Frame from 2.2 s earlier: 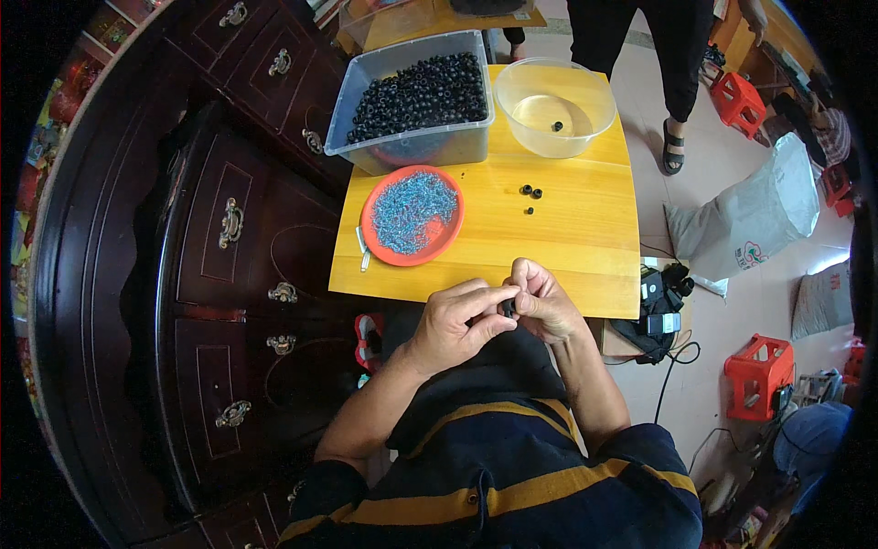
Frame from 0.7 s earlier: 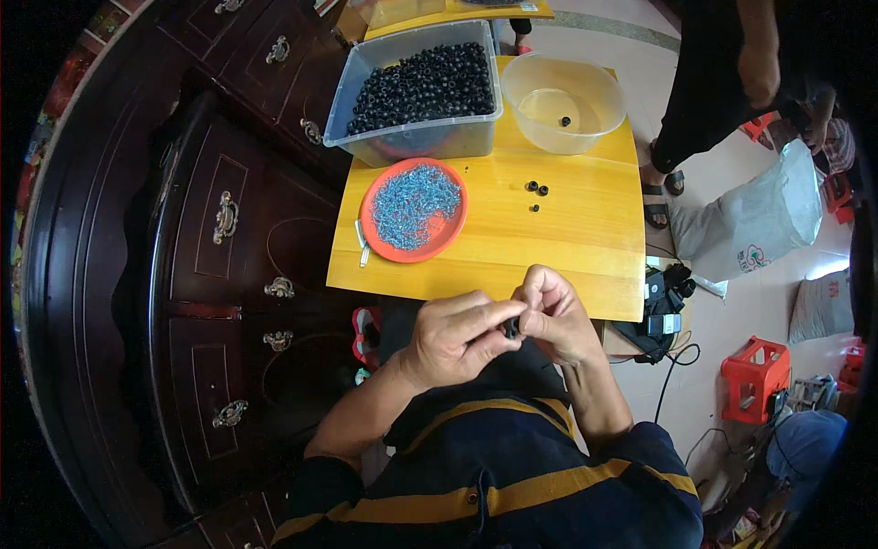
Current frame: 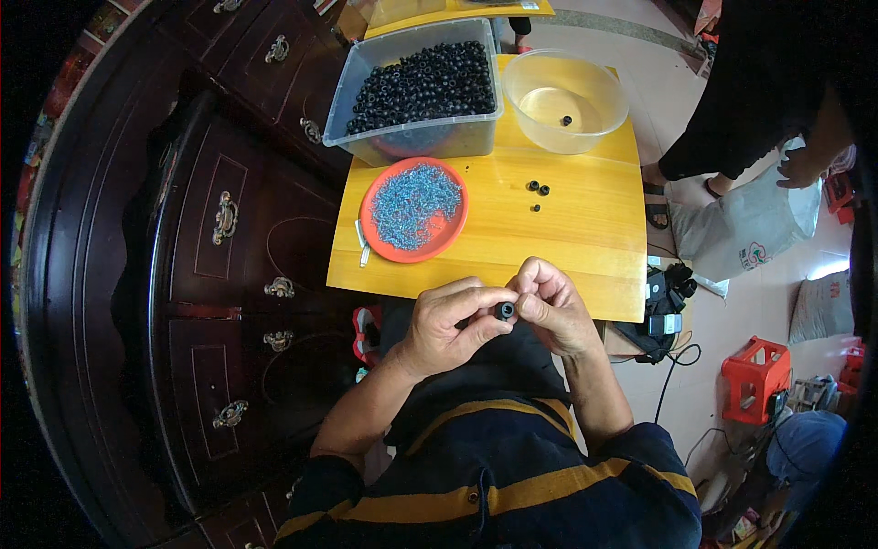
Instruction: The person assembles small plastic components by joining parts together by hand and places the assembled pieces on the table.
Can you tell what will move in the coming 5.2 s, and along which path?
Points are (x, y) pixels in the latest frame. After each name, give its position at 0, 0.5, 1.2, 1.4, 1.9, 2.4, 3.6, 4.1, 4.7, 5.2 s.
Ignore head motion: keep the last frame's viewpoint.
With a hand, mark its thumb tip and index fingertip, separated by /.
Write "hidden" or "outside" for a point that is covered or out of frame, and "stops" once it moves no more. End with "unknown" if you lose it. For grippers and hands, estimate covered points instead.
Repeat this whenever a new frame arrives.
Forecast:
black plastic cap assembly: (505, 312) (505, 312) (541, 165) (571, 113) (563, 94) stops
black plastic cap: (543, 189) (543, 189) (543, 189) (543, 189) (545, 187) (546, 193) (534, 238) (524, 243) (528, 241) (519, 248)
left hand: (513, 324)/(514, 297) (512, 322)/(513, 296) (477, 309)/(478, 298) (477, 309)/(479, 299) (447, 268)/(446, 257) (432, 239)/(432, 227) (443, 225)/(443, 223) (440, 226)/(436, 223) (460, 243)/(458, 240) (487, 250)/(489, 244)
right hand: (525, 303)/(526, 296) (520, 302)/(522, 295) (546, 161)/(550, 161) (579, 125)/(584, 114) (549, 198)/(548, 185) (544, 202)/(545, 195) (531, 240)/(535, 230) (525, 244)/(532, 232) (529, 243)/(533, 232) (517, 247)/(521, 236)

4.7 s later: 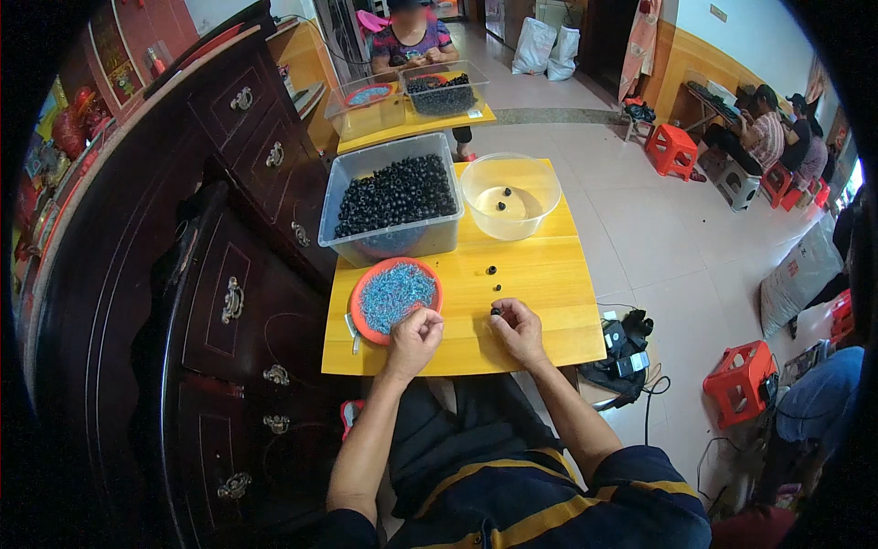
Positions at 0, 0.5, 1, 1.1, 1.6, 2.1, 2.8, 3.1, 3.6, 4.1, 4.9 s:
small black plastic insert: (497, 287) (497, 287) (497, 287) (497, 287) (497, 287) (497, 287) (497, 287) (495, 293) (493, 306) (490, 321) (491, 323)
left hand: (438, 326)/(437, 323) (461, 327)/(463, 322) (470, 324)/(472, 318) (472, 324)/(473, 319) (474, 324)/(476, 320) (482, 327)/(482, 323) (494, 301)/(487, 285) (498, 294)/(494, 283) (478, 313)/(481, 306) (483, 329)/(481, 321) (483, 328)/(484, 321)
right hand: (495, 318)/(498, 309) (486, 323)/(488, 313) (487, 325)/(486, 316) (486, 325)/(485, 316) (490, 323)/(486, 319) (491, 324)/(483, 321) (516, 315)/(507, 314) (515, 315)/(506, 315) (513, 315)/(505, 312) (508, 315)/(500, 312) (503, 322)/(495, 316)

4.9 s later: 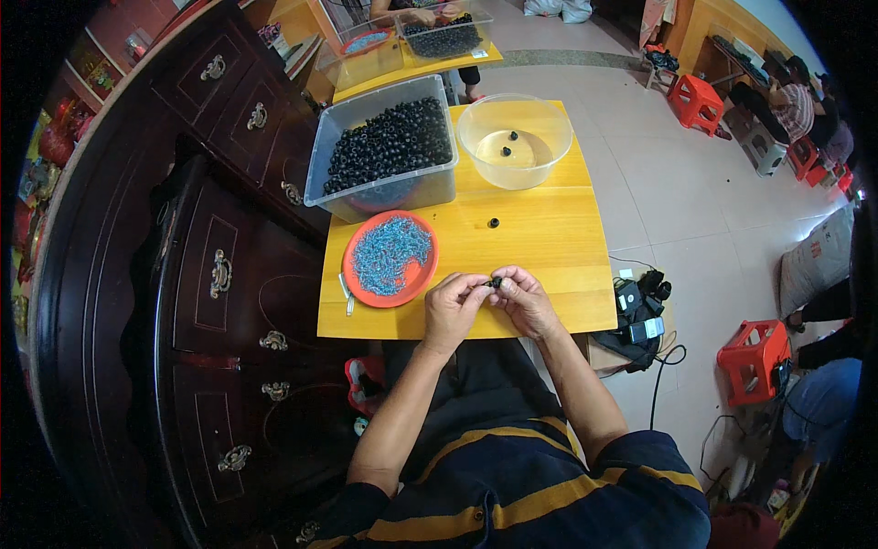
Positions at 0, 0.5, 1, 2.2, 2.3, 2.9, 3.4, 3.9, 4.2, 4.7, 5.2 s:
black plastic cap: (497, 283) (496, 284) (494, 286) (491, 306) (488, 309) (501, 362) (493, 339) (490, 324) (482, 323) (480, 324) (496, 246)
left hand: (483, 288)/(484, 280) (487, 290)/(486, 281) (484, 292)/(483, 284) (489, 320)/(495, 288) (490, 327)/(497, 295) (502, 373)/(504, 337) (496, 352)/(495, 319) (490, 336)/(488, 313) (484, 336)/(479, 313) (479, 336)/(474, 312) (479, 318)/(475, 306)
right hand: (505, 281)/(497, 274) (504, 281)/(497, 275) (500, 284)/(499, 279) (497, 301)/(496, 285) (496, 306)/(497, 287) (511, 357)/(513, 325) (500, 330)/(504, 315) (494, 320)/(502, 313) (499, 308)/(495, 310) (485, 308)/(484, 306) (488, 243)/(496, 235)

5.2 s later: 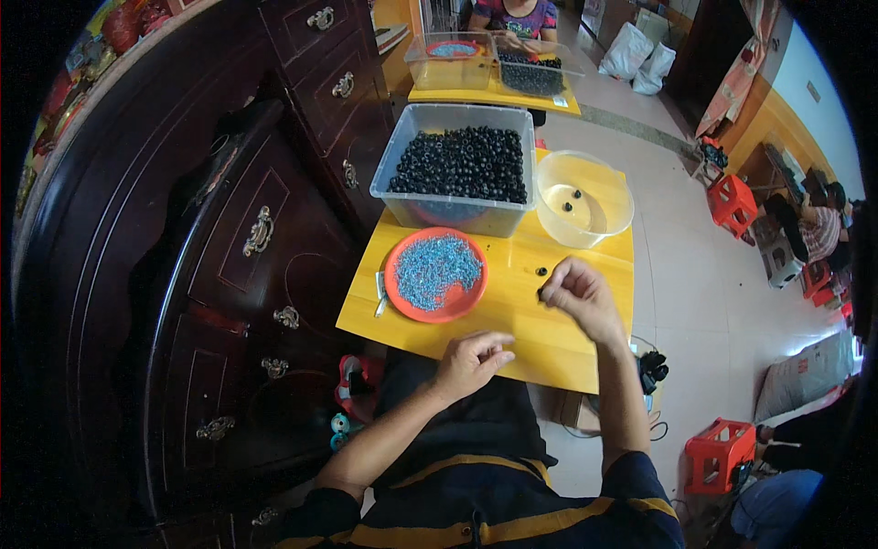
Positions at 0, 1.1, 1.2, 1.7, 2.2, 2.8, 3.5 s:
black plastic cap: (542, 294) (586, 199) stops
handful of black plastic parts: hidden hidden hidden hidden hidden (472, 177) (527, 160)
right hand: (546, 291)/(555, 286) (454, 194)/(470, 173) (448, 197)/(469, 177) (442, 200)/(463, 183) (453, 201)/(462, 200) (461, 177)/(475, 180) (516, 140)/(513, 155)

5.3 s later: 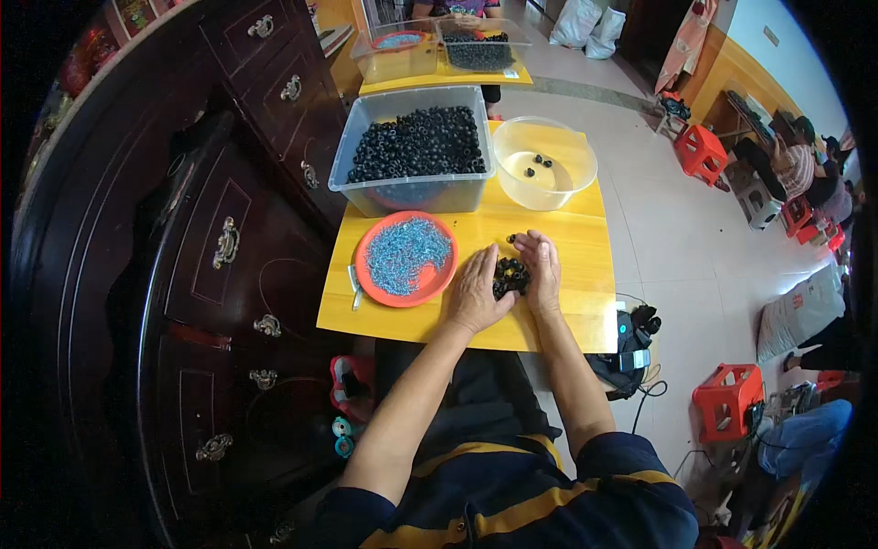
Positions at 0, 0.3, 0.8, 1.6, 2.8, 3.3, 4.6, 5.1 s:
left hand: (511, 293)/(492, 246) (492, 278)/(486, 243) (485, 274)/(491, 252) (487, 272)/(490, 251) (483, 273)/(490, 253) (440, 306)/(443, 288) (413, 282)/(414, 278) (418, 276)/(419, 273)
right hand: (541, 243)/(528, 233) (547, 238)/(533, 230) (518, 271)/(514, 255) (530, 258)/(527, 249) (533, 342)/(525, 337) (496, 309)/(499, 302) (479, 300)/(487, 293) (483, 297)/(491, 287)

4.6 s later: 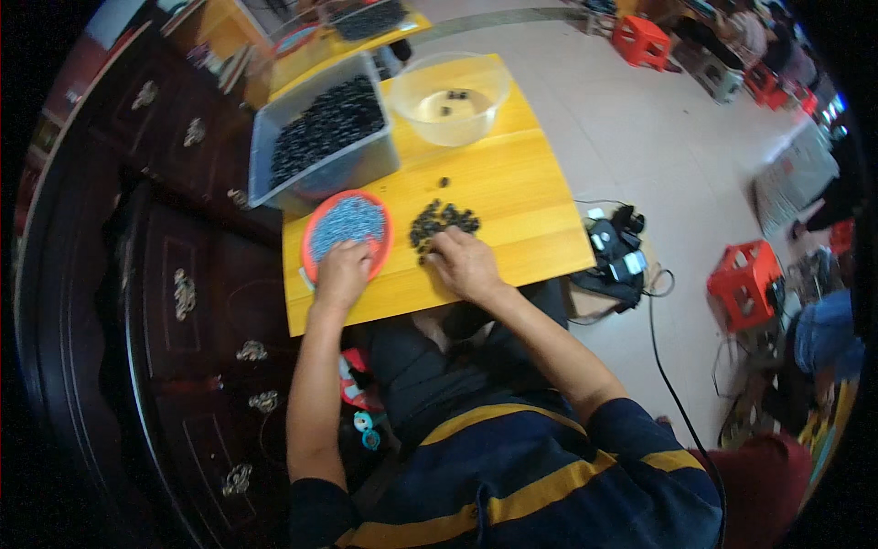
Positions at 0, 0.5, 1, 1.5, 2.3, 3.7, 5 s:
left hand: (367, 261)/(367, 257) (370, 254)/(370, 251) (377, 246)/(376, 235) (525, 344)/(554, 283) (420, 279)/(413, 201) (373, 253)/(373, 250) (367, 253)/(362, 251)

